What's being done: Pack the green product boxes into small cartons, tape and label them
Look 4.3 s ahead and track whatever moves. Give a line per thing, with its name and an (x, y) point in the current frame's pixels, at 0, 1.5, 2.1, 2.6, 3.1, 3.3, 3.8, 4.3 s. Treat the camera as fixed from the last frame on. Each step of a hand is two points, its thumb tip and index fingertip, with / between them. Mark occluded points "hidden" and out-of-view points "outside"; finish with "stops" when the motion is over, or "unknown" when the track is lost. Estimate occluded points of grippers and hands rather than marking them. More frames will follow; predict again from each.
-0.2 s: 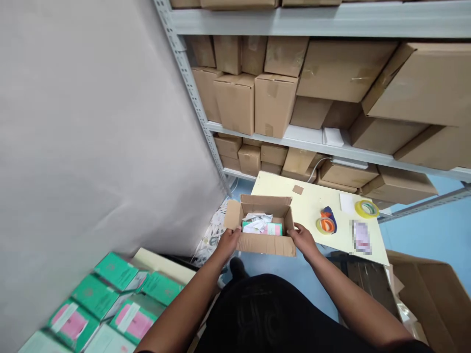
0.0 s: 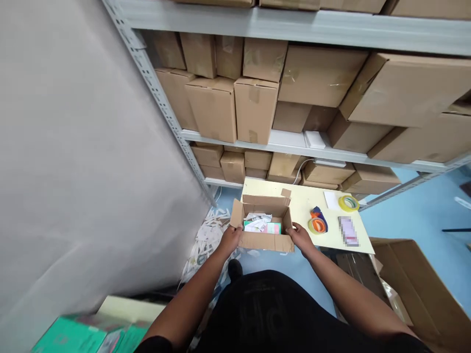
small brown cardboard carton: (263, 224) (271, 202) (271, 203) (271, 203) (275, 202) stops
left hand: (242, 225)/(244, 227) (258, 191)/(259, 195) (255, 200)/(258, 199) (257, 199)/(259, 199) (261, 199)/(263, 199) (263, 199)/(266, 199) (265, 199)/(267, 199) (269, 200)/(272, 201)
right hand: (288, 229)/(288, 224) (288, 209)/(291, 206) (284, 200)/(277, 205) unknown

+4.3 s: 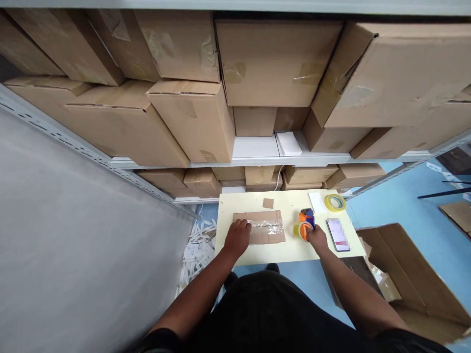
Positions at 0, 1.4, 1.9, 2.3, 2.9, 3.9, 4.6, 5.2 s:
blue and orange tape dispenser: (305, 224) (253, 223) (254, 228) (254, 228) (252, 225) (310, 222) (293, 224) (306, 234)
left hand: (246, 230)/(251, 230) (222, 226)/(224, 233) (227, 230)/(230, 237) (232, 231)/(233, 233) (248, 246)/(239, 223) unknown
right hand: (308, 228)/(309, 229) (266, 231)/(261, 217) (266, 234)/(262, 221) (265, 232)/(263, 221) (262, 232)/(259, 218) (318, 230)/(310, 213) (297, 229)/(291, 218) (310, 235)/(307, 235)

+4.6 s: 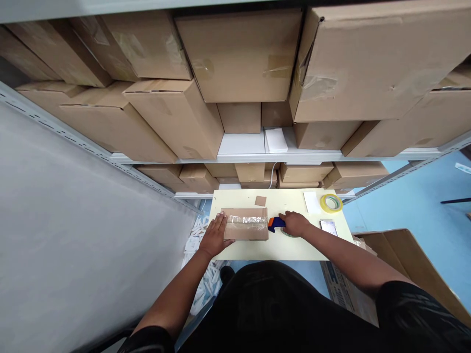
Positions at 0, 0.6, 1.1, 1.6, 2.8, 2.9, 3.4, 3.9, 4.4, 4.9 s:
blue and orange tape dispenser: (277, 224) (292, 235) (290, 231) (287, 236) (291, 233) (291, 234) (280, 244) (285, 259) (280, 261) (267, 261)
right hand: (283, 229)/(279, 217) (298, 236)/(296, 236) (289, 239)/(288, 225) (263, 234)/(264, 230) (297, 236)/(297, 225) (297, 238)/(297, 224) (284, 254)/(285, 236) (287, 269)/(292, 254) (279, 262)/(282, 260) (267, 264)/(270, 262)

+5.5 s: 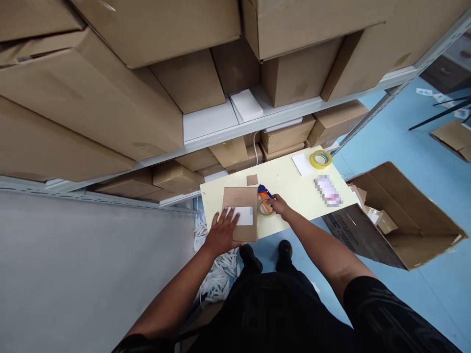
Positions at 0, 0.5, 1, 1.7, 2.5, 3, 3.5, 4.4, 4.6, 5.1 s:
small brown cardboard carton: (240, 214) (243, 209) (242, 208) (245, 203) (244, 203) (238, 210) (244, 210) (244, 210) (239, 212) (237, 212)
blue and orange tape dispenser: (265, 200) (276, 250) (274, 234) (271, 214) (270, 207) (269, 203) (272, 219) (275, 236) (275, 209) (281, 224)
left hand: (240, 243)/(238, 213) (255, 234)/(243, 208) (251, 233)/(247, 210) (254, 228)/(246, 208) (262, 225)/(249, 204) (247, 224)/(240, 204) (260, 241)/(250, 216) (265, 233)/(252, 210) (257, 241)/(254, 216) (256, 226)/(251, 206)
right hand: (267, 203)/(270, 200) (278, 244)/(277, 237) unknown

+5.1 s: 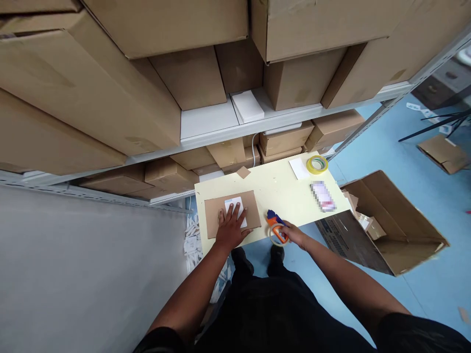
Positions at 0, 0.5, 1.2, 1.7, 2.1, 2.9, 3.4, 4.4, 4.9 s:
blue and orange tape dispenser: (277, 227) (290, 253) (267, 239) (296, 234) (291, 201) (288, 204) stops
left hand: (251, 229)/(247, 208) (251, 227)/(247, 208) (256, 226)/(248, 207) (253, 223)/(247, 208) (238, 246)/(235, 233) (217, 247)/(211, 231) (217, 243)/(216, 230) (214, 226)/(217, 220) (214, 213)/(217, 210)
right hand: (279, 228)/(276, 224) (295, 256)/(290, 239) (260, 243)/(257, 233) (301, 239)/(298, 233) (299, 207)/(297, 207) (283, 217)/(282, 208) (267, 224)/(264, 220) (261, 208)/(260, 204) (278, 215)/(276, 213)

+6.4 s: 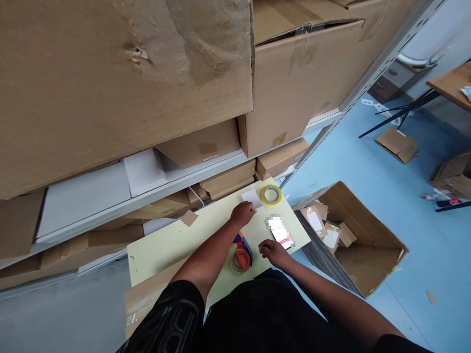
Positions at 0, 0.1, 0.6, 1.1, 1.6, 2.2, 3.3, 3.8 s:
left hand: (254, 210)/(251, 212) (253, 204)/(250, 210) (246, 202)/(243, 204) (250, 201)/(245, 195) (246, 200)/(245, 201) (249, 206)/(252, 205) (246, 214)/(250, 213) (251, 212)/(254, 207)
right hand: (260, 249)/(258, 250) (259, 250)/(257, 251) (258, 250)/(256, 251) (261, 251)/(259, 252) (263, 253)/(260, 254) (265, 233)/(262, 233) (261, 214)/(255, 210) unknown

